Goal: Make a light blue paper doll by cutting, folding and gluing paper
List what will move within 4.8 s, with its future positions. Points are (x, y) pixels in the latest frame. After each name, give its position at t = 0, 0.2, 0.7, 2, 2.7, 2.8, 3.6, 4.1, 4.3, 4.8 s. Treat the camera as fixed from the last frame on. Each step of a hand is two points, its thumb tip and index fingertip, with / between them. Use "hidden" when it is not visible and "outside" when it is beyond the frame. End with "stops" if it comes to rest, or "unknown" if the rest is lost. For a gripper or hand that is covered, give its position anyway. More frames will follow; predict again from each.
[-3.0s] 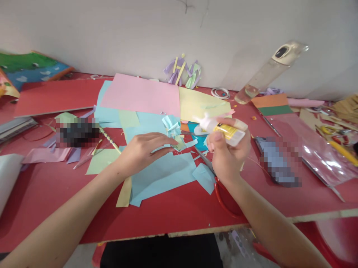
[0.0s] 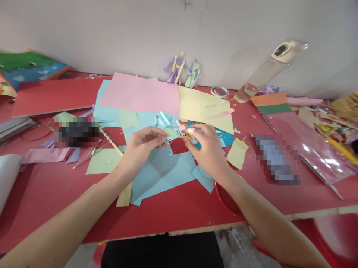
light blue pleated paper doll: (167, 127) (168, 127) (174, 129) (172, 129) (175, 127) (175, 127) (177, 128) (175, 129) stops
left hand: (168, 137)/(168, 137) (169, 138)/(169, 138) (173, 141)/(172, 141) (174, 141)/(174, 140) (170, 146)/(176, 147) (169, 146)/(177, 148) (174, 145)/(178, 144) stops
right hand: (186, 138)/(182, 133) (183, 140)/(179, 134) (180, 145)/(180, 140) (182, 143)/(177, 142) (180, 142)/(186, 123) (181, 143)/(187, 122) (180, 143)/(187, 121) (181, 141)/(186, 123) (180, 141)/(184, 124) (182, 137)/(185, 123)

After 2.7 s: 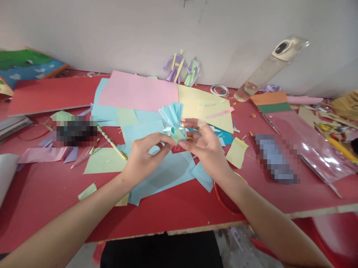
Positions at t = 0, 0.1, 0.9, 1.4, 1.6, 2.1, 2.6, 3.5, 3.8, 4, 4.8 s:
light blue pleated paper doll: (174, 126) (174, 126) (176, 127) (174, 128) (175, 128) (174, 129) (172, 130) (164, 148) (162, 157) (161, 153) (168, 126)
left hand: (169, 145)/(175, 146) (169, 145)/(176, 147) (173, 145)/(177, 144) (173, 145)/(177, 143) (175, 145)/(178, 144) (174, 144)/(178, 142) (168, 144)/(176, 148) (165, 131)/(165, 130) (174, 143)/(177, 141) (177, 148)/(178, 147) (174, 139)/(168, 137)
right hand: (179, 142)/(185, 122) (180, 142)/(187, 120) (179, 142)/(186, 120) (180, 140)/(185, 122) (179, 140)/(183, 123) (181, 136)/(184, 122) (183, 136)/(183, 123) (181, 139)/(181, 145) (181, 145)/(184, 135) (179, 149)/(181, 141) (181, 137)/(180, 141)

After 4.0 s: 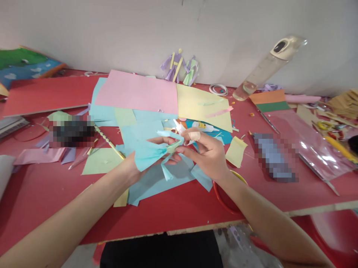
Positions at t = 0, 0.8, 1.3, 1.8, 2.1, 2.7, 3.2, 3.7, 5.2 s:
white glue bottle with yellow label: (186, 134) (186, 134) (186, 134) (186, 136) (198, 120) (210, 133) (208, 138) (209, 142) (206, 153)
light blue pleated paper doll: (159, 153) (167, 126) (163, 127) (159, 124) (165, 126) (169, 132) (171, 134) (171, 133) (173, 136)
left hand: (176, 148)/(177, 147) (173, 138)/(167, 137) (170, 135)/(163, 141) (166, 133)/(160, 136) (170, 137)/(163, 138) (174, 141)/(167, 148) (176, 142)/(169, 148) (176, 142)/(169, 149) (176, 145)/(171, 150)
right hand: (178, 149)/(180, 141) (180, 136)/(179, 140) (175, 140)/(177, 145) (182, 140)/(184, 132) (197, 122)/(196, 121) (208, 129)/(205, 129) (200, 138)/(201, 134) (198, 141)/(201, 137) (188, 152)/(195, 143)

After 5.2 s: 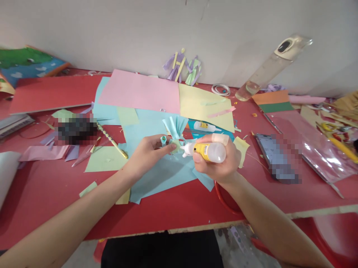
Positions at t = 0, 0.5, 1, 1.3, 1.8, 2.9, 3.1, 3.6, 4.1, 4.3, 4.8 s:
white glue bottle with yellow label: (208, 152) (211, 126) (205, 126) (206, 127) (201, 131) (198, 140) (195, 142) (190, 144) (186, 146) (184, 147) (198, 137)
light blue pleated paper doll: (175, 135) (174, 132) (172, 131) (172, 131) (170, 130) (168, 127) (167, 128) (166, 133) (168, 134) (169, 133) (172, 133)
left hand: (178, 145)/(173, 149) (177, 142)/(170, 145) (177, 139)/(170, 145) (176, 140)/(170, 145) (176, 140)/(173, 145) (172, 136)/(170, 140) (172, 136)/(171, 140) (174, 138)/(174, 143) (176, 139)/(174, 145) (176, 140)/(170, 146) (176, 142)/(171, 146)
right hand: (190, 151)/(197, 142) (189, 139)/(199, 128) (186, 141)/(194, 127) (186, 142)/(193, 129) (184, 144)/(185, 139) (185, 149)/(178, 144) (184, 149)/(174, 146) (182, 149)/(172, 147) (180, 151)/(164, 149) (182, 151)/(165, 149) (188, 149)/(183, 138)

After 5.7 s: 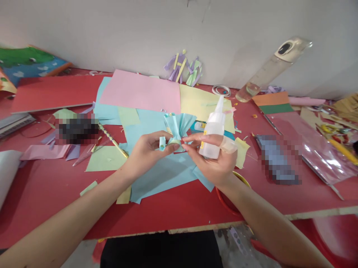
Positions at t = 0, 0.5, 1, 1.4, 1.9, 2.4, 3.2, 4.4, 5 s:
white glue bottle with yellow label: (213, 133) (214, 132) (218, 135) (219, 135) (216, 131) (208, 127) (218, 152) (198, 152) (193, 154)
light blue pleated paper doll: (177, 132) (178, 138) (180, 142) (180, 144) (179, 140) (177, 129) (180, 132) (179, 130) (178, 129)
left hand: (182, 145)/(174, 150) (182, 150)/(178, 149) (178, 153)/(184, 149) (177, 152)/(181, 151) (179, 152)/(178, 151) (180, 144)/(172, 151) (177, 146)/(173, 149) (176, 144)/(173, 148) (174, 142)/(172, 146)
right hand: (187, 147)/(197, 138) (186, 149)/(201, 137) (188, 148)/(206, 142) (187, 149)/(211, 140) (186, 148)/(209, 134) (184, 147)/(197, 130) (207, 159)/(207, 136) (183, 161)/(196, 138) (180, 161)/(192, 138)

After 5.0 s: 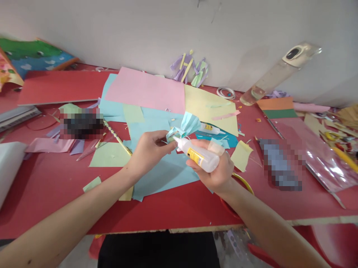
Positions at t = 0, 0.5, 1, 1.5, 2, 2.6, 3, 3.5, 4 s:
white glue bottle with yellow label: (199, 155) (203, 152) (230, 145) (225, 117) (233, 142) (207, 147) (207, 148) (232, 124) (216, 121)
light blue pleated paper doll: (183, 129) (182, 128) (183, 128) (186, 129) (181, 125) (181, 127) (181, 127) (186, 130) (189, 137)
left hand: (179, 142)/(177, 146) (178, 140)/(174, 146) (179, 139)/(162, 149) (182, 142)/(178, 138) (176, 137)/(173, 135) (175, 139)/(174, 136) (176, 139)/(174, 136) (180, 139)/(177, 138) (185, 147)/(183, 144)
right hand: (184, 161)/(200, 138) (186, 159)/(198, 137) (222, 151)/(230, 131) (198, 135)/(224, 113) (219, 144)/(226, 130) (192, 153)/(200, 136) (191, 152)/(199, 135) (218, 131)/(235, 116) (195, 136)/(217, 111)

